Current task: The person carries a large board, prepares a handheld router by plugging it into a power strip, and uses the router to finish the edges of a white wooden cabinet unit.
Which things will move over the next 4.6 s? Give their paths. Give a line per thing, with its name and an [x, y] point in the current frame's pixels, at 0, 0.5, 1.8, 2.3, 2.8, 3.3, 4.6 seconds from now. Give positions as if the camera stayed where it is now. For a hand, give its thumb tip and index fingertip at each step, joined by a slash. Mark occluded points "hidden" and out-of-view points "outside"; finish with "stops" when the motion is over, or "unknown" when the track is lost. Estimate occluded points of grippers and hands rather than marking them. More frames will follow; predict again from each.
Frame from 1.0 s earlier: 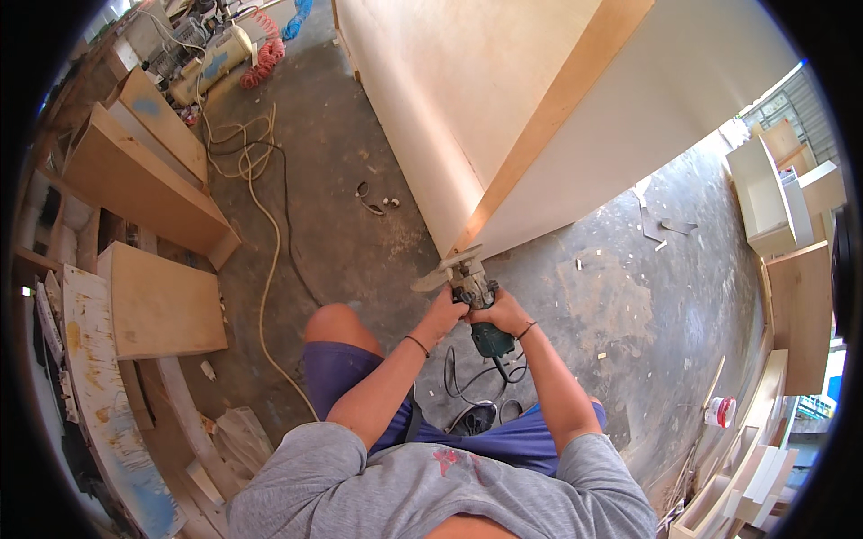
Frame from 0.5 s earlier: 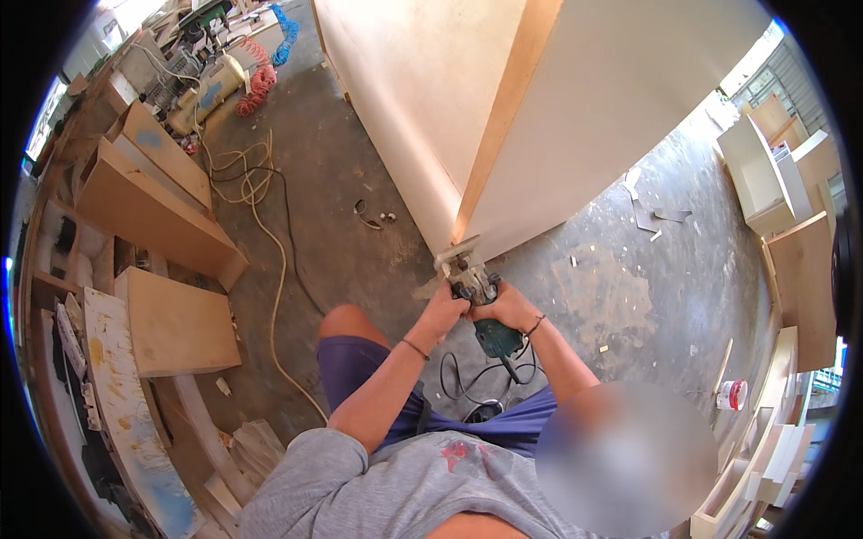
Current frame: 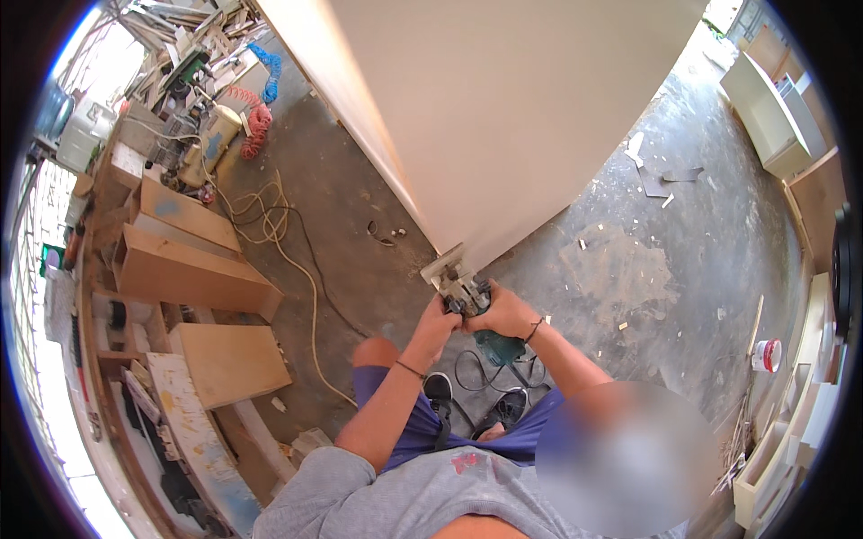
teal handheld trim router: [475, 307] [471, 305] [473, 273] [675, 141] hidden hidden hidden
left hand: [460, 317]/[465, 291] [452, 325]/[455, 290] [406, 303]/[435, 229] outside/[506, 31] unknown
right hand: [468, 327]/[478, 289] [465, 332]/[475, 286] [446, 334]/[478, 228] [764, 334]/[512, 70] unknown

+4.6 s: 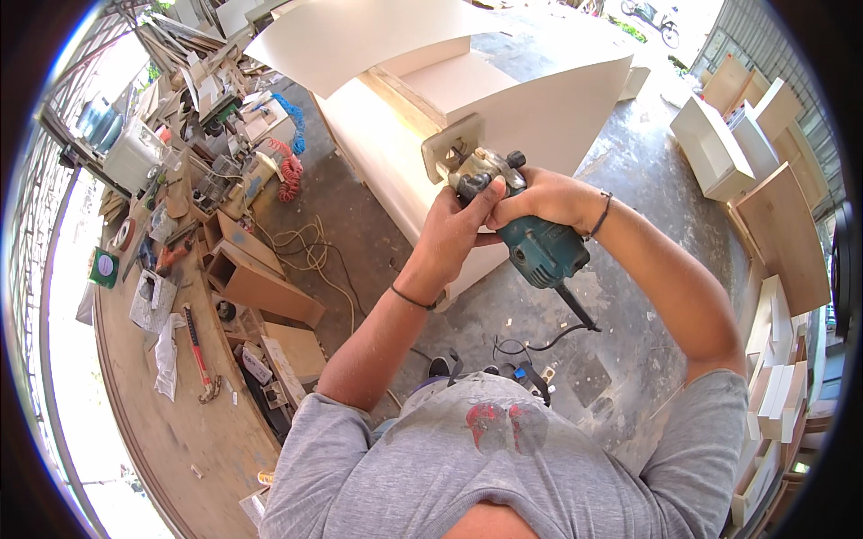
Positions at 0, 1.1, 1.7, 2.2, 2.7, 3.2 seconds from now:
teal handheld trim router: [510, 209] [515, 222] [515, 223] [509, 200] [487, 292] [531, 282]
left hand: [501, 178]/[500, 192] [502, 198]/[509, 207] [499, 198]/[509, 206] [486, 182]/[490, 175] [492, 280]/[485, 265] [511, 261]/[516, 257]
right hand: [495, 219]/[492, 207] [498, 236]/[495, 223] [497, 240]/[493, 228] [491, 234]/[487, 221] [501, 327]/[506, 270] [518, 410]/[522, 372]

